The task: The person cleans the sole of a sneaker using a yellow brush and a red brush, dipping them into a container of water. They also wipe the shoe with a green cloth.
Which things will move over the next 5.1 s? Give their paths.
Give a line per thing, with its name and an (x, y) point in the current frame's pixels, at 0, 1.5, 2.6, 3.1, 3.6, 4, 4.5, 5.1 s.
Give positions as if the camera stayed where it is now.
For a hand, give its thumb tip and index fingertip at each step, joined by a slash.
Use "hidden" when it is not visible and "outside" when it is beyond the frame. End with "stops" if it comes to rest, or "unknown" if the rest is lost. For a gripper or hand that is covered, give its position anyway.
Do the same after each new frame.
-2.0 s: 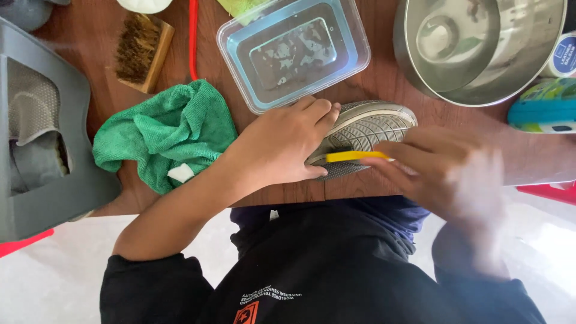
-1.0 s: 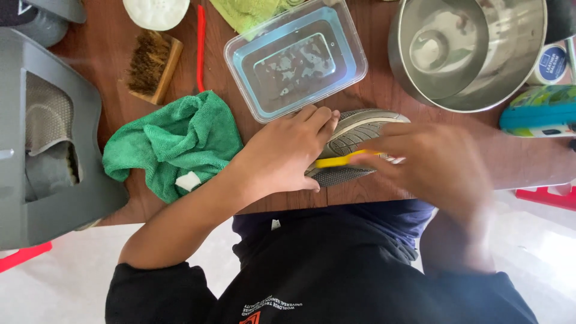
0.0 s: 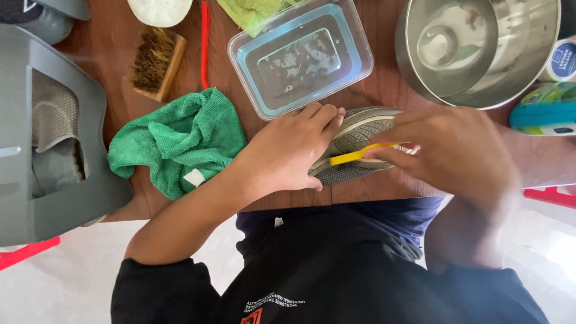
yellow brush with black bristles: (383, 147) (371, 158) (412, 165) (405, 160) (420, 160) (414, 161) (407, 164) (405, 163)
left hand: (318, 188)/(340, 113) (315, 189)/(341, 112) (320, 188)/(354, 112) (321, 188)/(353, 112) (320, 188)/(353, 112) (319, 188)/(352, 112) (320, 188)/(353, 113) (338, 170)/(354, 110)
right hand: (368, 154)/(377, 143) (356, 163)/(366, 157) (403, 171)/(408, 160) (390, 168)/(395, 157) (414, 168)/(418, 157) (405, 168)/(411, 157) (403, 168)/(406, 161) (395, 171)/(399, 160)

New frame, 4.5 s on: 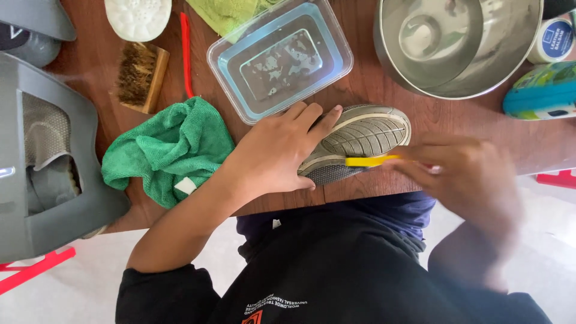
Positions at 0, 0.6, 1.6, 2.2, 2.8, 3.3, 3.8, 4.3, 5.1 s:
yellow brush with black bristles: (396, 157) (391, 157) (410, 160) (413, 161) (401, 157) (429, 144) (405, 145) (388, 147) (375, 154)
left hand: (312, 188)/(337, 111) (328, 169)/(338, 108) (345, 167)/(344, 105) (343, 170)/(344, 108) (342, 175)/(344, 107) (344, 175)/(343, 106) (342, 176)/(341, 107) (334, 178)/(344, 106) (324, 183)/(318, 142)
right hand: (392, 163)/(395, 155) (383, 166)/(387, 155) (407, 139)/(417, 169) (415, 144)/(419, 175) (406, 142)/(410, 167) (442, 125)/(441, 150) (413, 133)/(409, 158) (380, 132)/(394, 158) (373, 163)/(374, 148)

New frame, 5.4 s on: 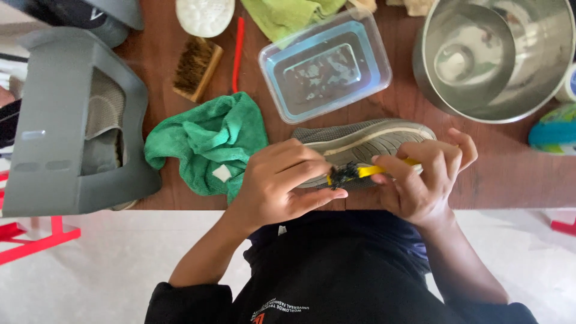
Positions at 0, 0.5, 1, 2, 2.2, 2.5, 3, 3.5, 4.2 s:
yellow brush with black bristles: (382, 168) (263, 81) (222, 51) (229, 55) stops
red brush: (238, 58) (238, 58) (238, 58) (309, 59) (350, 77) (363, 63) (363, 74) (357, 85) (369, 81)
left hand: (345, 193)/(327, 176) (225, 150)/(218, 144) (203, 99)/(188, 88) (218, 111)/(220, 135) (243, 104)/(240, 126) (330, 119)/(303, 62) (331, 126)/(304, 27) (330, 122)/(311, 37) (331, 121)/(320, 33)
right hand: (379, 176)/(379, 159) (249, 83)/(256, 40) (242, 75)/(220, 68) (304, 55)/(316, 57) (349, 81)/(353, 73) (390, 86)/(373, 45) (404, 93)/(371, 63) (372, 86)/(360, 75) (394, 80)/(379, 81)

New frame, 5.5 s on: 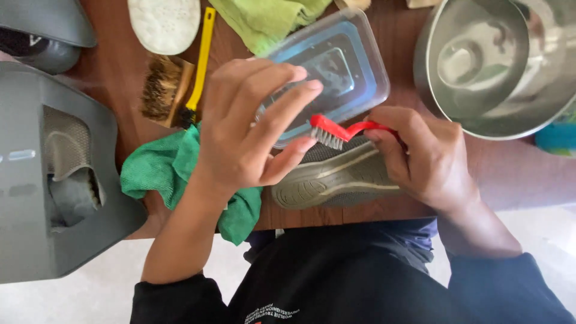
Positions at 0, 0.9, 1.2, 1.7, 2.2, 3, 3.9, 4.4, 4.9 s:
red brush: (367, 126) (448, 195) (442, 194) (438, 201) (422, 201) (452, 204) (436, 199) (432, 200) (455, 203)
gray mesh sneaker: (347, 176) (367, 169) stops
left hand: (312, 139)/(313, 86) (364, 197)/(382, 138) (366, 197)/(381, 136) (367, 199)/(382, 137) (367, 200)/(382, 135) (366, 204)/(379, 136) stops
right hand: (374, 130)/(374, 118) (417, 176)/(447, 194) (416, 176)/(447, 201) (411, 184)/(435, 203) (399, 187)/(420, 202) (426, 188)/(445, 205) (411, 185)/(431, 202) (404, 186)/(431, 206) (431, 186)/(452, 207)

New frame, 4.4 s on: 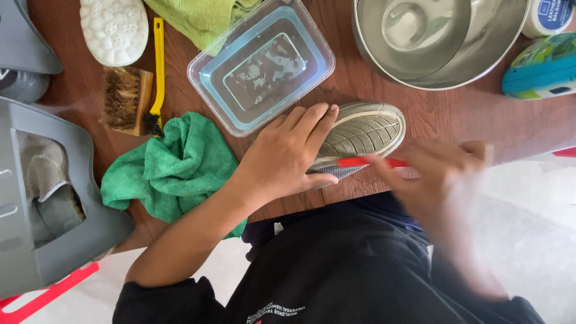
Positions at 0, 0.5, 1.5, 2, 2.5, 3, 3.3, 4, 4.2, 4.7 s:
red brush: (394, 162) (417, 161) (391, 164) (367, 166) (392, 164) (405, 167) (394, 163) (395, 167) (371, 165) (405, 157)
right hand: (365, 153)/(395, 168) (392, 149)/(416, 166) (366, 148)/(386, 165) (340, 151)/(357, 166) (366, 149)/(385, 163) (385, 153)/(398, 166) (370, 149)/(387, 162) (370, 153)/(389, 165) (344, 155)/(361, 163) (371, 147)/(400, 160)

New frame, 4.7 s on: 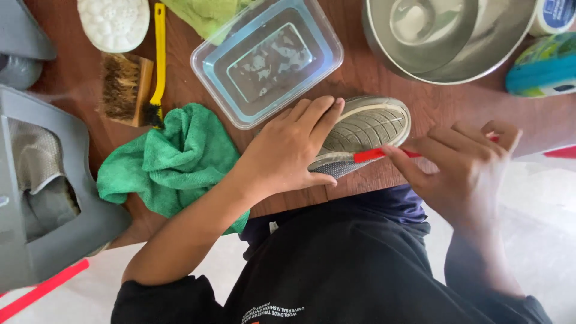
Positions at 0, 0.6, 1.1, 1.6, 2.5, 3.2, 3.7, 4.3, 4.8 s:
red brush: (414, 151) (403, 136) (393, 150) (437, 146) (427, 144) stops
left hand: (334, 183)/(339, 100) (333, 184)/(342, 111) (331, 179)/(340, 112) (345, 158)/(349, 161) (349, 152)/(345, 157) (348, 147)/(355, 157) (351, 151)/(352, 157) (343, 150)/(328, 160) (351, 150)/(352, 154)
right hand: (379, 141)/(408, 154) (368, 134)/(396, 157) (365, 143)/(387, 171) (433, 127)/(446, 161) (423, 120)/(434, 157) (424, 120)/(435, 155) (421, 120)/(435, 156) stops

